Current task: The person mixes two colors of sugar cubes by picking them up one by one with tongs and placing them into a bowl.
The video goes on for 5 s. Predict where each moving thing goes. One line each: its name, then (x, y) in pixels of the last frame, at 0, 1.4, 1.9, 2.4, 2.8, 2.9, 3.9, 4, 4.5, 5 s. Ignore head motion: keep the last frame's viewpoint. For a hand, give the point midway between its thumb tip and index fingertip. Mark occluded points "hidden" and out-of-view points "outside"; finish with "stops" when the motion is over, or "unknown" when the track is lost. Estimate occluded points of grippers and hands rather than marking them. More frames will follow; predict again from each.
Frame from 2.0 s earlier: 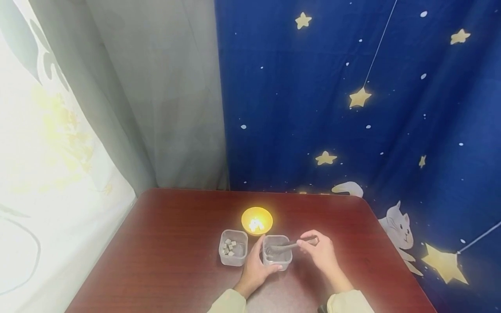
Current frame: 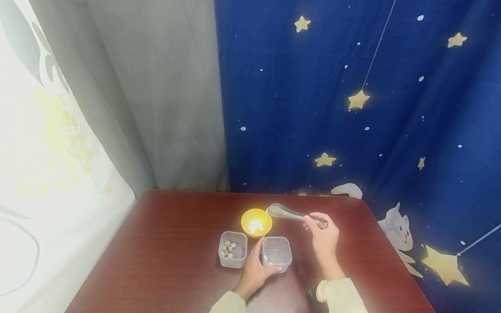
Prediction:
metal tongs: (296, 216) (296, 233) (295, 244) (294, 249) (290, 250) (290, 250) (293, 244) (294, 242) (296, 234) (296, 223)
right hand: (304, 217) (303, 233) (301, 240) (295, 245) (290, 248) (290, 249) (296, 242) (297, 241) (302, 234) (302, 224)

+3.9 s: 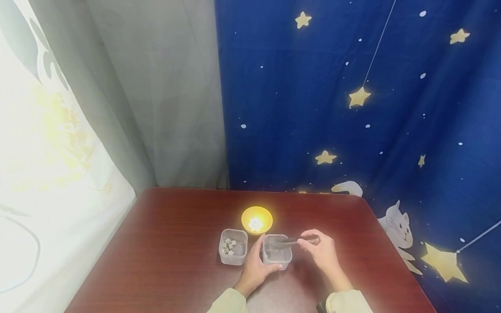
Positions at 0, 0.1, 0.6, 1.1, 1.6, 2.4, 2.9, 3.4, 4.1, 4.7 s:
metal tongs: (294, 242) (294, 240) (296, 232) (296, 221) (296, 210) (294, 219) (294, 224) (292, 229) (298, 238) (295, 248)
right hand: (296, 240) (297, 238) (302, 232) (302, 222) (302, 211) (300, 220) (300, 226) (298, 231) (305, 237) (298, 244)

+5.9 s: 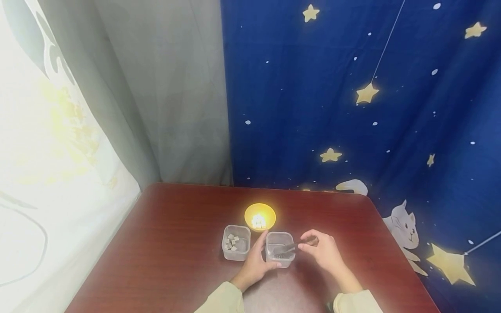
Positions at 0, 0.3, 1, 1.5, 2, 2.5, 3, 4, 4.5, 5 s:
metal tongs: (296, 247) (296, 247) (301, 238) (302, 231) (303, 224) (302, 216) (301, 212) (294, 223) (292, 224) (292, 227)
right hand: (297, 244) (297, 244) (303, 236) (307, 231) (308, 225) (309, 217) (306, 213) (301, 223) (299, 225) (299, 227)

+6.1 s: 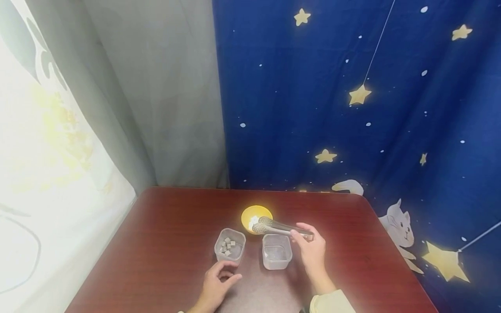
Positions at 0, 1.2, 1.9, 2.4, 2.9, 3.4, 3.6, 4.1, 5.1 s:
metal tongs: (283, 230) (276, 231) (266, 236) (260, 237) (255, 238) (249, 237) (248, 238) (247, 238) (253, 236)
left hand: (234, 273) (218, 245) (224, 245) stops
right hand: (291, 229) (283, 230) (271, 233) (266, 235) (258, 237) (250, 237) (248, 237) (246, 237) (254, 235)

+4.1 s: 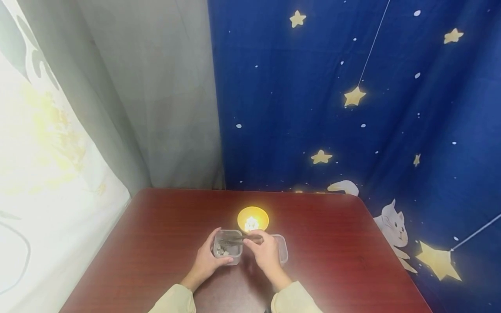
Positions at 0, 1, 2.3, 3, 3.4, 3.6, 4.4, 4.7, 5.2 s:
metal tongs: (242, 239) (248, 237) (270, 217) (277, 213) (277, 213) (275, 216) (257, 230) (251, 235) (244, 240)
right hand: (241, 239) (249, 236) (274, 218) (282, 215) (281, 216) (279, 218) (260, 231) (252, 236) (244, 242)

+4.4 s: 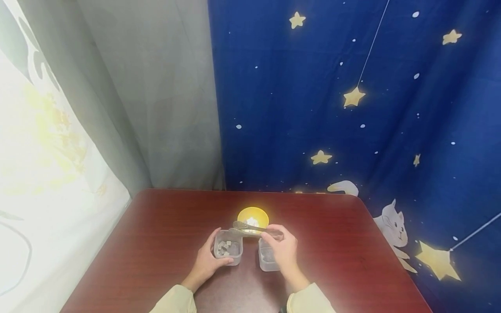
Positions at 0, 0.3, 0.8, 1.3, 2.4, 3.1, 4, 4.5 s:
metal tongs: (257, 230) (251, 235) (244, 240) (241, 242) (245, 239) (256, 230) (271, 213) (278, 210)
right hand: (260, 231) (252, 236) (244, 242) (240, 243) (246, 239) (259, 229) (277, 214) (283, 212)

